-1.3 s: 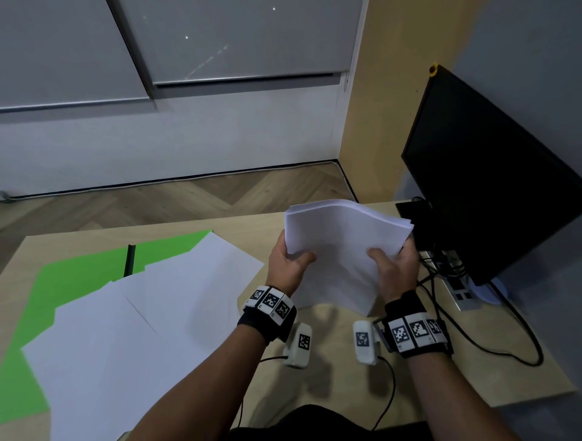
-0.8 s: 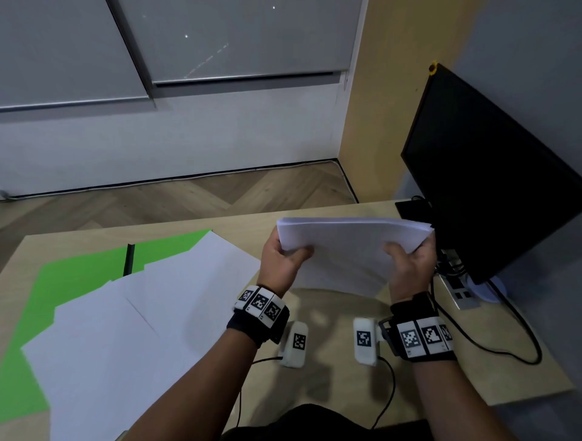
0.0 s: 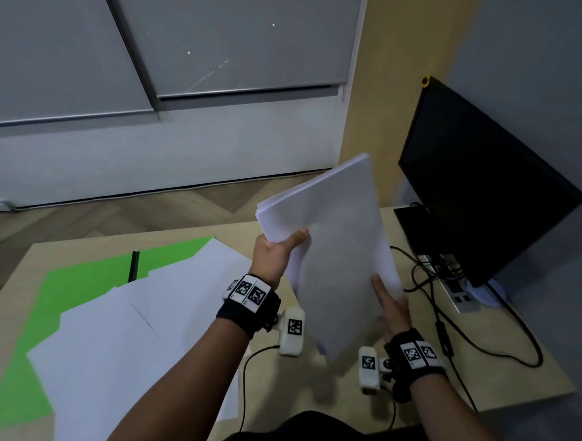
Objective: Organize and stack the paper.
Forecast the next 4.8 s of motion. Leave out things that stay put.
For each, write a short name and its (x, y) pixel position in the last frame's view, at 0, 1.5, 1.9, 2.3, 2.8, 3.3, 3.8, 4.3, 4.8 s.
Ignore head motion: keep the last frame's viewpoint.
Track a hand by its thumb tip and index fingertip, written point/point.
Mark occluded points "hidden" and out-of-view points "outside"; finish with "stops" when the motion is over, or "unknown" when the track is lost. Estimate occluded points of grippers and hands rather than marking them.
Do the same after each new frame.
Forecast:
thick stack of white paper: (333, 250) (337, 350) (330, 346) (339, 293) (334, 306) (337, 279) (331, 296) (333, 290) (334, 276)
left hand: (305, 233)/(299, 232) (287, 324)/(274, 330) (277, 332)/(276, 318) (269, 288)/(266, 280) (266, 291)/(260, 286) (266, 279)/(261, 276) (269, 293)/(266, 267) (278, 284)/(275, 273) (290, 292)/(283, 281)
right hand: (370, 275)/(389, 282) (382, 350)/(383, 351) (368, 340)/(374, 335) (386, 299)/(394, 292) (387, 301)/(394, 290) (391, 293)/(399, 284) (374, 303)/(382, 287) (375, 301)/(384, 294) (369, 303)/(381, 295)

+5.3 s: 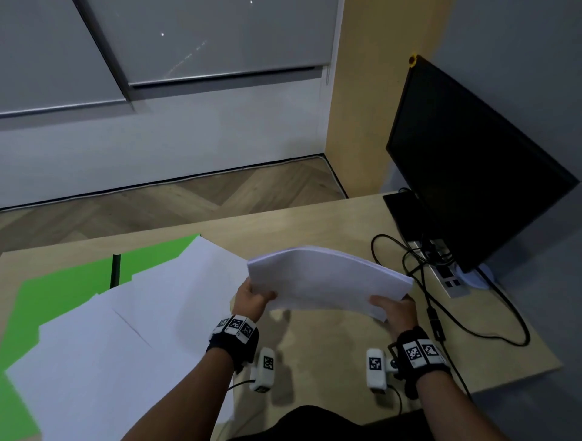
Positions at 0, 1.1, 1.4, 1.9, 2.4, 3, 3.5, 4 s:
thick stack of white paper: (326, 280) (322, 327) (331, 345) (337, 277) (337, 260) (336, 287) stops
left hand: (277, 295)/(271, 279) (293, 360)/(290, 358) (270, 326)/(274, 339) (303, 280)/(290, 262) (305, 268)/(293, 251) (308, 301)/(292, 280) (314, 294)/(287, 270) (310, 276)/(287, 251)
right hand: (365, 300)/(375, 291) (342, 320)/(340, 332) (354, 323)/(356, 319) (360, 285)/(366, 268) (360, 266)/(366, 272) (352, 299)/(366, 290) (359, 298)/(368, 284) (353, 286)/(372, 268)

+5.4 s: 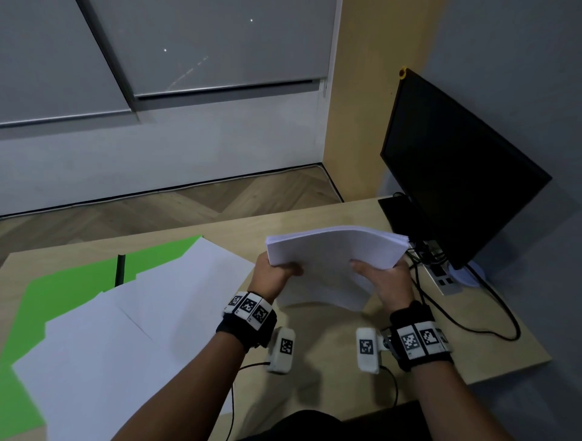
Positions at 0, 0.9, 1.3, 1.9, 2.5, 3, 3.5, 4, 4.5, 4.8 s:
thick stack of white paper: (332, 266) (319, 267) (318, 268) (323, 268) (322, 262) (323, 263) (327, 263) (328, 269) (312, 338) (310, 335)
left hand: (301, 272)/(298, 257) (304, 272)/(293, 263) (306, 273)/(295, 262) (284, 224)/(283, 239) (275, 218)/(275, 237) (303, 254)/(285, 235) (307, 265)/(299, 251) (308, 278)/(301, 273) (293, 327)/(280, 321) (286, 326)/(272, 319)
right hand: (352, 264)/(365, 252) (367, 226)/(357, 221) (376, 215)/(385, 200) (386, 216)/(362, 236) (379, 220)/(368, 222) (356, 245)/(360, 240) (357, 244)/(366, 235) (357, 257)/(360, 249) (335, 335)/(338, 327) (335, 333)/(347, 327)

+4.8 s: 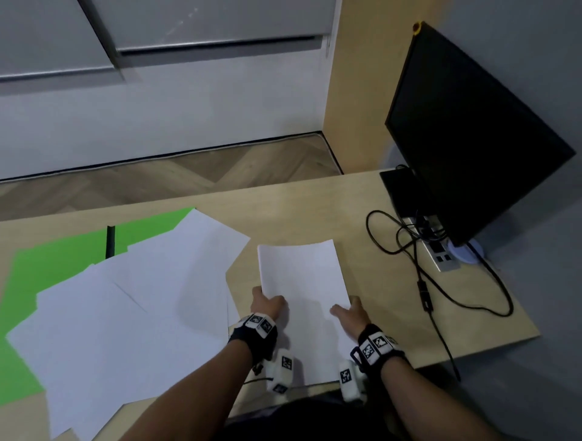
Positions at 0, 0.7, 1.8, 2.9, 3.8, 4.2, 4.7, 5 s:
thick stack of white paper: (306, 309) (316, 280) stops
bunch of loose white sheets: (129, 314) (129, 314) (129, 314) (115, 316) (111, 324) (80, 328) (129, 321) (145, 318)
left hand: (281, 300)/(267, 293) (288, 276)/(270, 254) (271, 283)/(259, 269) (81, 329)/(35, 332) (55, 337)/(5, 324) (41, 319)/(51, 286) (110, 288)/(87, 292) (129, 306)/(105, 299)
right hand: (330, 307)/(342, 301) (358, 293)/(357, 279) (354, 290)/(363, 284) (122, 334)/(162, 299) (153, 319)/(178, 290) (94, 300)/(148, 279) (172, 304)/(194, 296) (205, 313)/(221, 305)

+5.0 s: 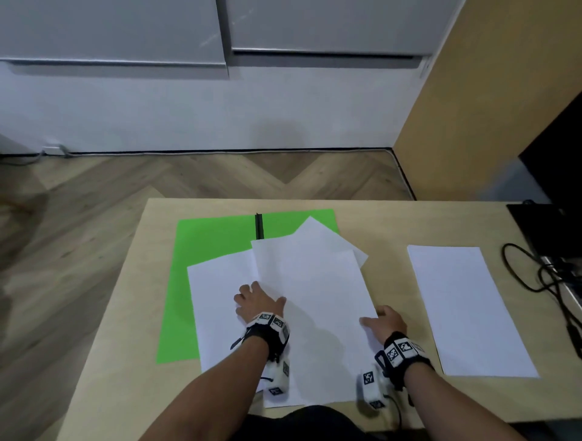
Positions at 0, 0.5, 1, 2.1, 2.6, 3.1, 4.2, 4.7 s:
bunch of loose white sheets: (300, 314) (304, 320) (287, 320) (282, 319) (281, 317) (280, 318) (331, 301) (322, 309)
left hand: (283, 299)/(258, 288) (247, 293)/(243, 296) (273, 304)/(253, 294) (224, 311)/(191, 308) (204, 295)/(200, 296) (229, 294)/(225, 287) (298, 286)/(268, 269) (297, 306)/(282, 290)
right hand: (361, 320)/(371, 314) (369, 314)/(372, 315) (315, 326)/(320, 318) (338, 322)/(346, 319) (343, 327)/(343, 321) (317, 323)/(319, 322) (354, 325)/(369, 322) (348, 328)/(351, 314)

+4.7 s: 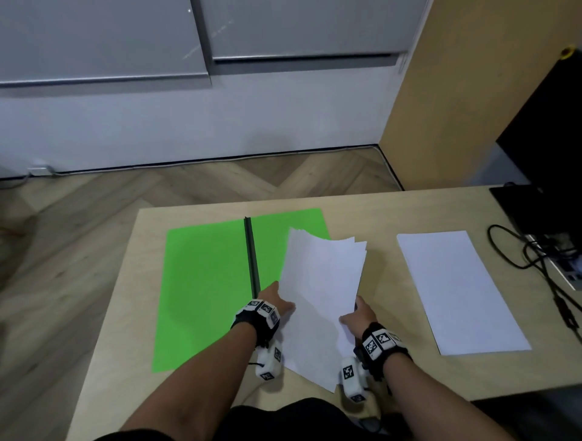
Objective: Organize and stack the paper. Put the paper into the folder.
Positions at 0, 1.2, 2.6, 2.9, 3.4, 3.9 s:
bunch of loose white sheets: (318, 302) (307, 258) (323, 248) (372, 267) (453, 284) (457, 288)
left hand: (293, 302)/(279, 287) (273, 246)/(267, 231) (293, 270)/(293, 263) (348, 280)/(342, 276) (421, 279)/(404, 255) (428, 289)/(414, 265)
right hand: (345, 318)/(348, 304) (336, 247)/(347, 234) (351, 274)/(352, 264) (414, 267)/(420, 254) (494, 275)/(488, 261) (494, 282)/(487, 271)

